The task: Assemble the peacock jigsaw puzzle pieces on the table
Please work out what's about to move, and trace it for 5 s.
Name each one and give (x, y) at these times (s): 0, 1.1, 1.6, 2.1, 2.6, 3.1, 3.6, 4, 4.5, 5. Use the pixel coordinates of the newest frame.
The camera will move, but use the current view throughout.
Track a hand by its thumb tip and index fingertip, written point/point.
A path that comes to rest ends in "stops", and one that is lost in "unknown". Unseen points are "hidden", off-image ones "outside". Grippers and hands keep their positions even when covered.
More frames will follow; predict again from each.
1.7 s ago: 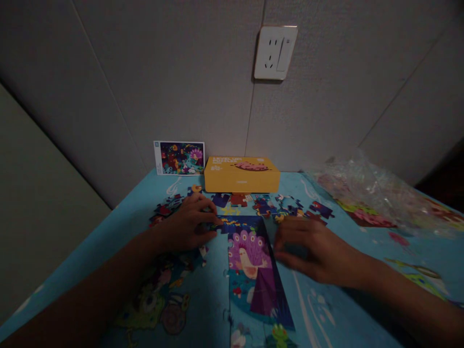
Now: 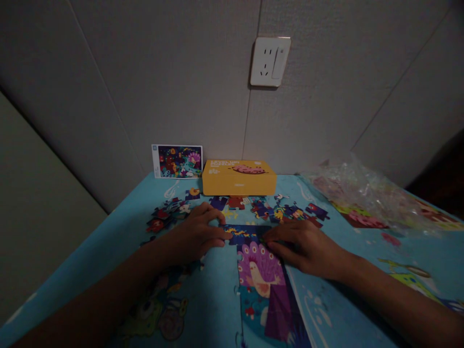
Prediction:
left hand: (221, 240)/(229, 241) (227, 248)/(234, 231) (222, 245)/(231, 239) (224, 247)/(233, 238) (223, 248)/(233, 239) (225, 252)/(236, 242) (225, 253)/(237, 251) (226, 259)/(240, 253) (224, 247)/(240, 254) (221, 241)/(231, 226)

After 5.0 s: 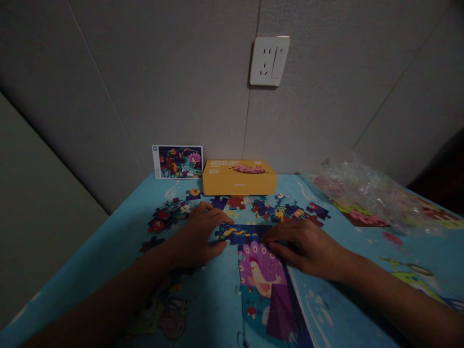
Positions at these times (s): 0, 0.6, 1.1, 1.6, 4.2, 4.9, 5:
assembled peacock puzzle section: (265, 284) (262, 283) (262, 283) (262, 282) (261, 276) stops
left hand: (222, 241)/(232, 226) (223, 235)/(235, 242) (223, 237)/(236, 239) (221, 237)/(236, 243) (218, 238)/(238, 234) (200, 208)/(192, 201) (198, 207)/(186, 199)
right hand: (272, 244)/(264, 248) (271, 245)/(262, 248) (271, 245)/(263, 248) (271, 256)/(265, 252) unknown

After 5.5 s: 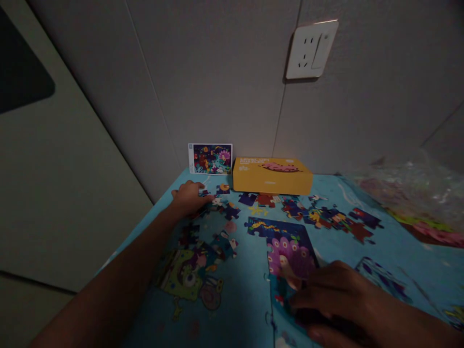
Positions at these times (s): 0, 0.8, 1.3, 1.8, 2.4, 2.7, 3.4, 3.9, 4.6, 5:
red and blue puzzle piece: hidden (200, 204) (198, 186) (203, 180) (201, 194) stops
left hand: (214, 197)/(205, 189) (210, 214)/(200, 199) (210, 190)/(201, 194) (206, 176)/(205, 182) (206, 198)/(199, 190) (207, 195)/(202, 192) (251, 245)/(258, 222) stops
right hand: (312, 323)/(294, 320) (311, 321)/(292, 319) (306, 312)/(289, 314) (308, 313)/(292, 317) (307, 309)/(293, 313) (306, 298)/(293, 303) (315, 219)/(305, 203) (313, 211)/(312, 203) (326, 226)/(309, 212) (323, 223)/(307, 212)

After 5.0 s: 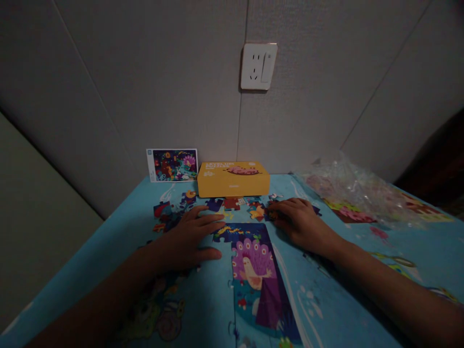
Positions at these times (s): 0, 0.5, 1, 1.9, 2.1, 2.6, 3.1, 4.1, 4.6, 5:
right hand: (279, 220)/(267, 211) (277, 221)/(270, 208) (278, 216)/(274, 209) (296, 207)/(289, 205) (286, 205)/(279, 196) (290, 201)/(281, 197) (305, 200)/(293, 197) (298, 196)/(292, 194) (275, 209)/(274, 199) (283, 205)/(279, 197)

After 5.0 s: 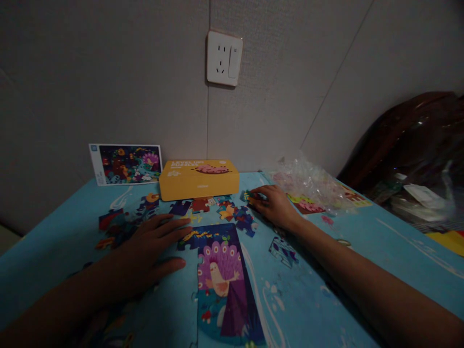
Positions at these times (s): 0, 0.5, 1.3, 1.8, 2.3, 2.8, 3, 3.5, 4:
blue puzzle piece with maroon patch: (246, 225) (251, 233) stops
blue puzzle piece with green leaves: (241, 214) (241, 214) (252, 200) (253, 199) (250, 199) (250, 199) (247, 199) (240, 205) (240, 205)
right hand: (251, 203)/(249, 195) (252, 228)/(240, 199) (256, 198)/(257, 196) (257, 195)/(262, 201) (263, 206)/(261, 192) (264, 198)/(262, 193) (253, 215)/(249, 205) (265, 214)/(246, 190) (271, 216)/(266, 206)

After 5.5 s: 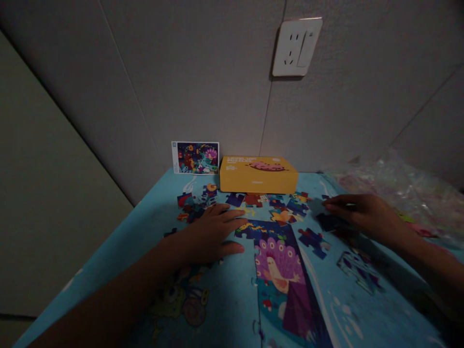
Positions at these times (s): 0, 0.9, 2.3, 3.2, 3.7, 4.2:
dark purple edge puzzle piece: hidden (238, 218) (285, 221) (319, 207) stops
teal patterned puzzle piece: hidden hidden hidden (340, 220) (332, 220) (339, 258)
left hand: (239, 251)/(247, 223) (237, 233)/(245, 231) (249, 260)/(256, 226) (238, 245)/(253, 228) (236, 245)/(250, 228) (239, 242)/(251, 228)

